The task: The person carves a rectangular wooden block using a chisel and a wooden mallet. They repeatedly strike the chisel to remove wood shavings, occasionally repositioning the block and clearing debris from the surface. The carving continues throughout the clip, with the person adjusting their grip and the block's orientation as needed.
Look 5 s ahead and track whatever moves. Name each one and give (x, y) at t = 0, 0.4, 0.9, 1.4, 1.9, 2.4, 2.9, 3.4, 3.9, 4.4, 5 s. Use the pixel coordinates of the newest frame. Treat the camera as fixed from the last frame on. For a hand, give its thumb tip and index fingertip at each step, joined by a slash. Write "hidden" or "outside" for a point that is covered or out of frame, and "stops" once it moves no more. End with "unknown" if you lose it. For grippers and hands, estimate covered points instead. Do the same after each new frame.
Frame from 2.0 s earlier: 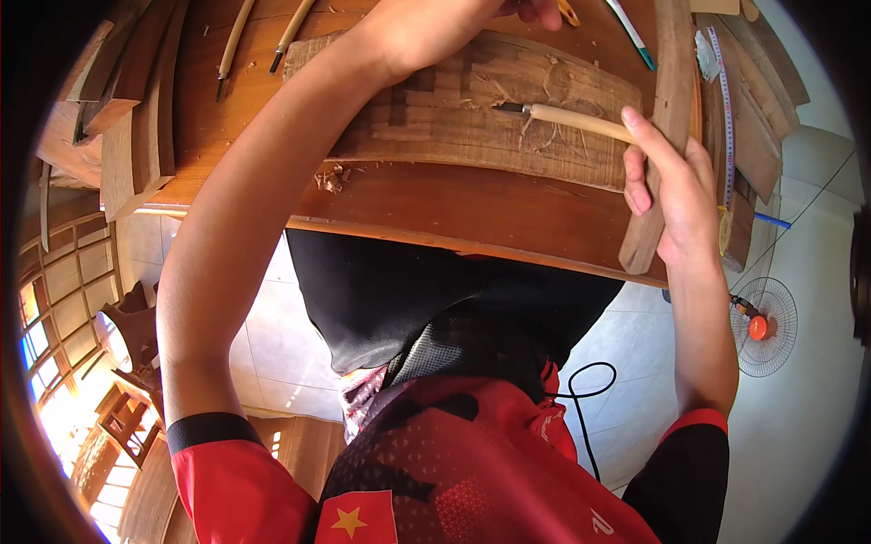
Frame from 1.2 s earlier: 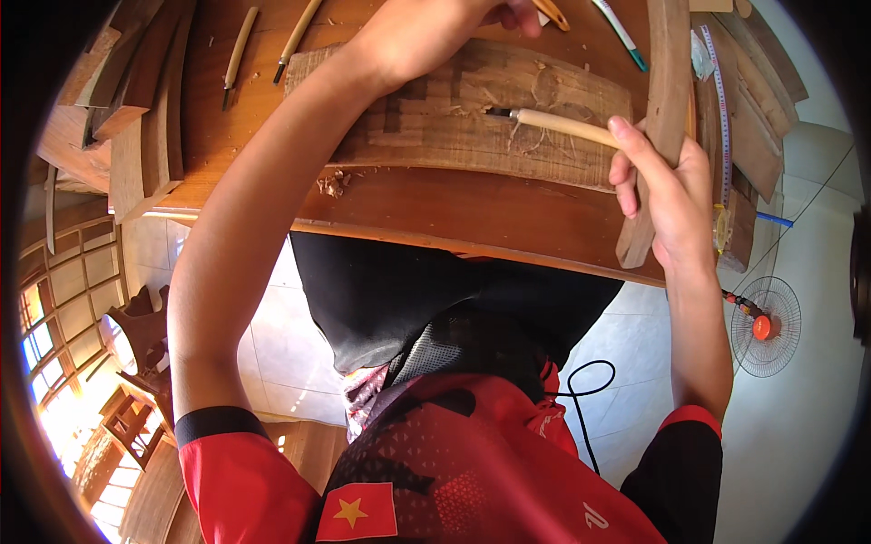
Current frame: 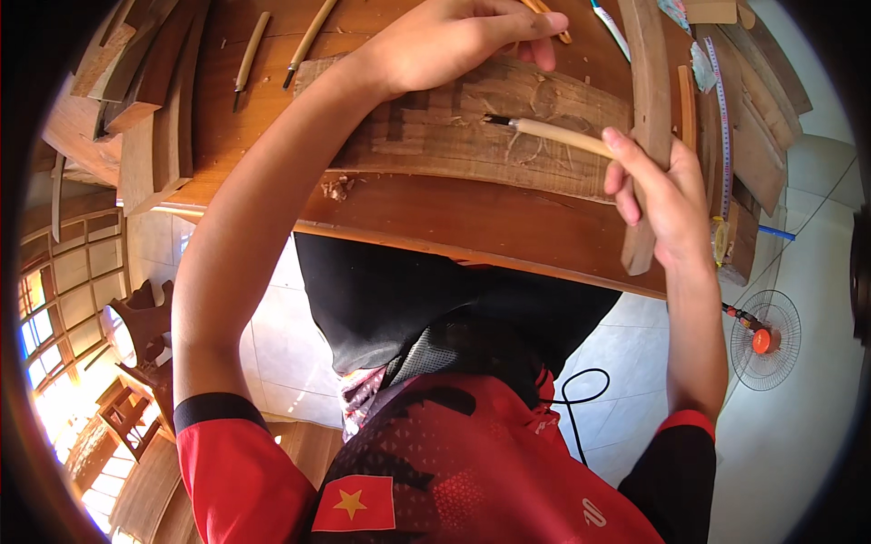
long wooden stick mallet: (652, 120) (652, 116) (644, 50) (641, 51) (634, 86) (635, 106) (661, 94) (653, 106) (638, 110) (643, 100) (647, 91)
left hand: (557, 20)/(540, 63) (561, 20)/(529, 62) (548, 24)/(540, 65) (441, 87)/(459, 76) (427, 78)/(443, 72) (435, 86)/(450, 77) (434, 85)/(448, 80) (437, 88)/(450, 83) (427, 79)/(445, 69) (424, 69)/(449, 56) (427, 72)/(451, 60)
right hand: (606, 126)/(614, 149) (600, 142)/(609, 159) (600, 141)/(610, 152) (597, 118)/(610, 135) (596, 110)/(610, 135) (597, 128)/(613, 153) (616, 129)/(628, 141) (606, 144)/(619, 156) (595, 141)/(607, 150) (602, 125)/(613, 134) (603, 118)/(617, 127)

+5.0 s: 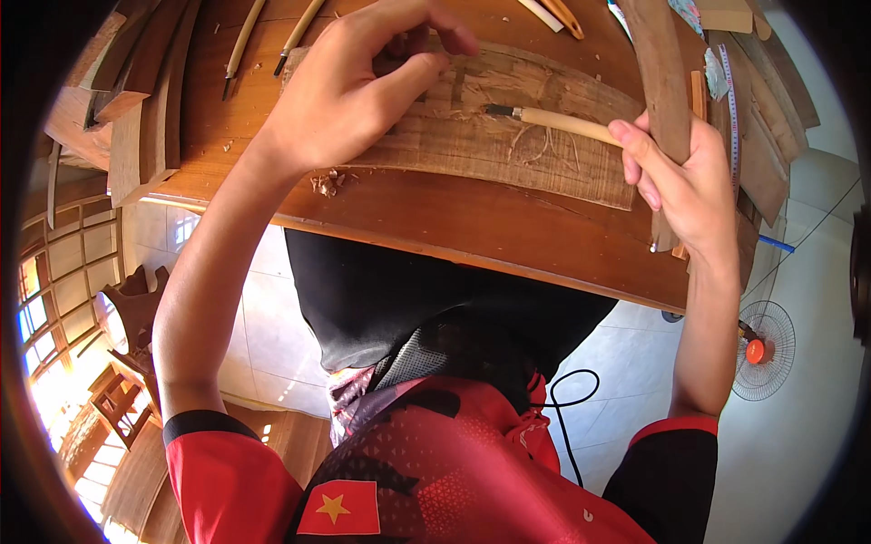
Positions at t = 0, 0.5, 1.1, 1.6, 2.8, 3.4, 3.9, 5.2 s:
carved rectangular wooden block: (465, 112) (465, 112) (465, 112) (465, 112) (465, 112) (465, 112) (457, 102) (473, 93)
wooden-handled carving chisel: (555, 121) (559, 88) (551, 65) (553, 80) (559, 97) (553, 99) (544, 112) (565, 65)
long wooden stick mallet: (667, 98) (679, 51) (669, 11) (650, 44) (687, 73) (655, 70) (636, 94) (669, 161)
left hand: (430, 61)/(458, 49) (431, 79)/(468, 73) (421, 63)/(444, 61) (418, 61)/(435, 61) (423, 68)/(448, 65) (424, 70)/(448, 69) (418, 77)/(445, 52) (549, 74)/(542, 57)
right hand: (618, 122)/(631, 133) (612, 65)/(639, 63) (602, 33)/(622, 29) (599, 57)/(611, 68) (623, 94)/(640, 99) (609, 88)/(625, 100) (598, 117)/(617, 148) (688, 192)/(648, 199)

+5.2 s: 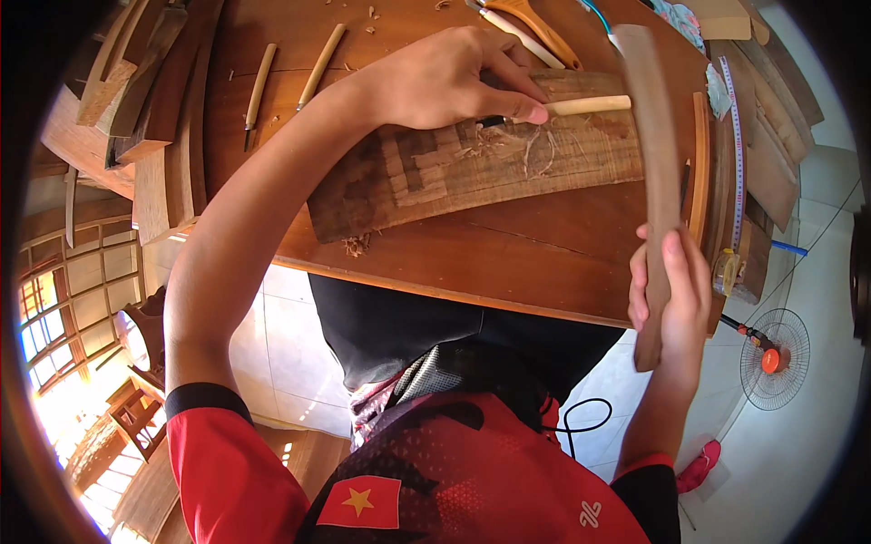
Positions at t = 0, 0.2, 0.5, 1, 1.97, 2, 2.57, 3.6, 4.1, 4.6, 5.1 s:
wooden-handled carving chisel: (558, 109) (553, 108) (549, 104) (554, 100) (419, 78) (418, 81) (421, 105) (404, 154) (413, 159) (400, 149) (407, 142)
long wooden stick mallet: (661, 193) (652, 209) (672, 224) (644, 221) (663, 144) (655, 140) (527, 132) (401, 267) (429, 264) (440, 286) (438, 252)
left hand: (542, 120)/(537, 101) (541, 116)/(532, 102) (538, 108)/(538, 102) (533, 104)/(530, 98) (455, 110)/(430, 93) (454, 112)/(429, 96) (454, 138)/(443, 116) (436, 154)/(438, 135) (444, 152)/(440, 130) (436, 141)/(440, 122) (445, 141)/(447, 121)
right hand: (680, 224)/(643, 231) (679, 250)/(637, 248) (662, 265)/(626, 263) (655, 262)/(618, 264) (662, 224)/(667, 200) (656, 226)/(662, 195) (602, 279)/(642, 225) (525, 335)/(557, 289) (525, 334)/(553, 297) (537, 350)/(567, 314) (542, 341)/(574, 297)

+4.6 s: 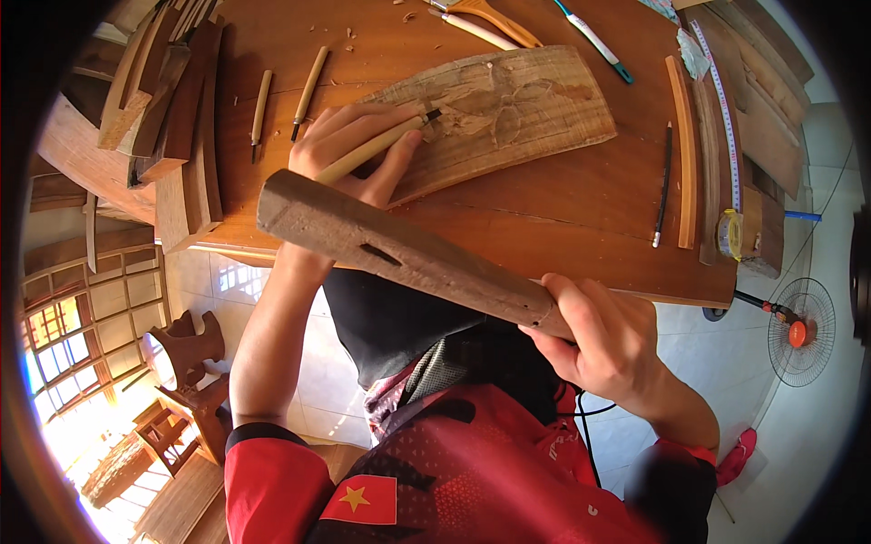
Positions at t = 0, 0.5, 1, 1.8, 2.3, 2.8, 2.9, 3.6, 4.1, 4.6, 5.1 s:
wooden-handled carving chisel: (377, 146) (382, 138) (386, 141) (374, 128) (375, 123) (378, 137) (384, 134) (387, 142) (381, 137) (389, 131) (365, 135)
long wooden stick mallet: (425, 262) (413, 226) (421, 239) (396, 250) (410, 212) (393, 221) (406, 213) (410, 233) (411, 250) (412, 223) (420, 259)
right hand: (528, 321)/(549, 277) (526, 306)/(547, 254) (525, 305)/(545, 257) (526, 312)/(544, 256) (527, 299)/(550, 234) (514, 294)/(541, 245) (514, 295)/(541, 249) (506, 306)/(528, 262) (501, 309)/(519, 267) (485, 305)/(507, 265) (489, 329)/(509, 287)

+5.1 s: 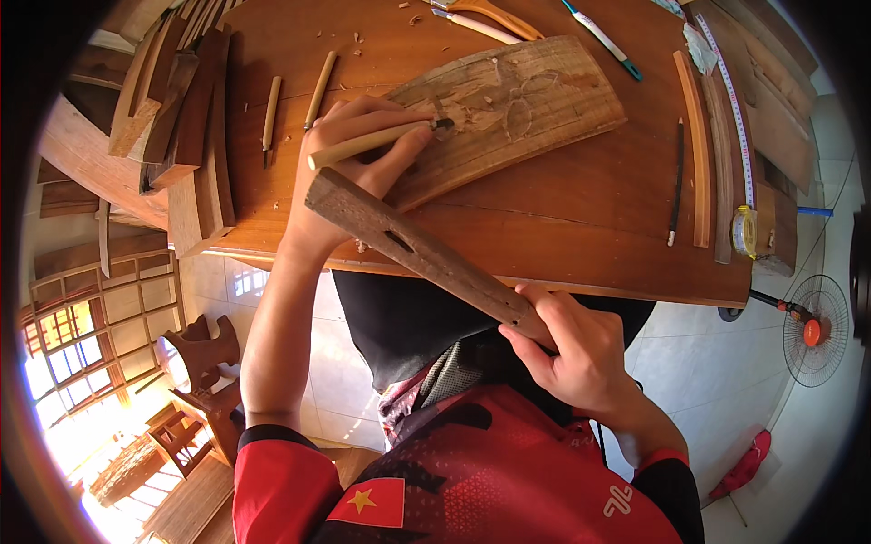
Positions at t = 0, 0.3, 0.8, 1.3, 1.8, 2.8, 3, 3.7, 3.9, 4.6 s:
wooden-handled carving chisel: (377, 139) (377, 136) (386, 133) (388, 129) (402, 140) (388, 123) (392, 123) (408, 130) (414, 130) (399, 123)
long wooden stick mallet: (435, 262) (414, 271) (404, 257) (406, 242) (402, 236) (438, 234) (416, 232) (408, 212) (418, 209) (429, 230)
left hand: (421, 151)/(426, 127) (421, 139)/(423, 123) (430, 129)/(433, 115) (434, 129)/(434, 116) (439, 157)/(447, 134) (436, 119)/(433, 109) (437, 123)/(434, 110) (447, 139)/(445, 122) (451, 142)/(452, 122) (445, 132)/(448, 114)
right hand: (505, 332)/(526, 290) (513, 336)/(532, 285) (525, 322)/(540, 271) (531, 321)/(543, 255) (526, 305)/(543, 259) (524, 312)/(550, 275) (523, 313)/(550, 270) (512, 294)/(545, 254) (511, 297)/(545, 263) (520, 317)/(550, 282)

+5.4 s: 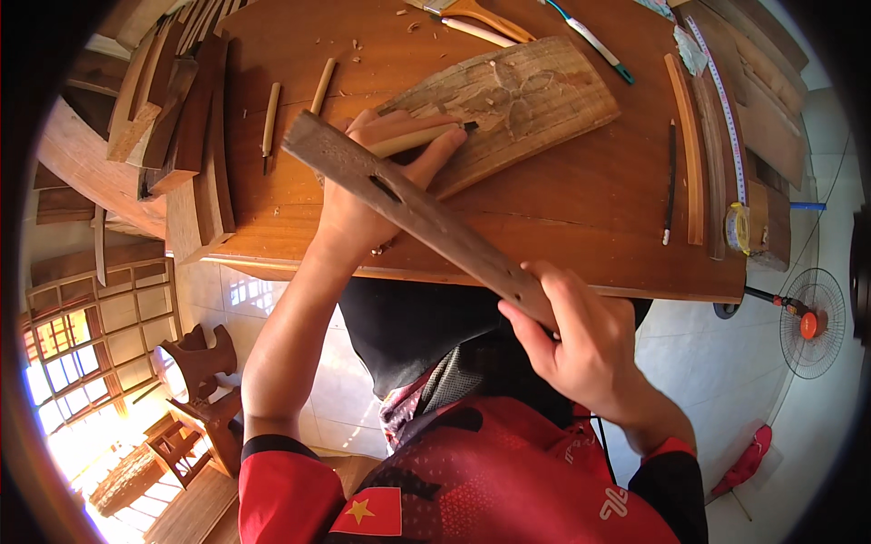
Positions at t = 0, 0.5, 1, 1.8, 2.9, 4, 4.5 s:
wooden-handled carving chisel: (412, 140) (407, 137) (418, 138) (442, 134) (441, 131) (429, 90) (221, 223)
long wooden stick mallet: (431, 222) (431, 233) (418, 255) (412, 256) (626, 98) (615, 203) (627, 186)
left hand: (429, 161)/(457, 129) (443, 152)/(454, 136) (461, 156)/(460, 134) (474, 140)/(462, 127) (467, 139)/(464, 113) (441, 95)/(443, 90) (233, 243)/(278, 235)
right hand: (506, 309)/(535, 271) (505, 308)/(528, 269) (567, 334)/(571, 264) (640, 350)/(664, 263) (732, 261)/(752, 192) (636, 225)/(604, 231) (639, 212)/(609, 205)

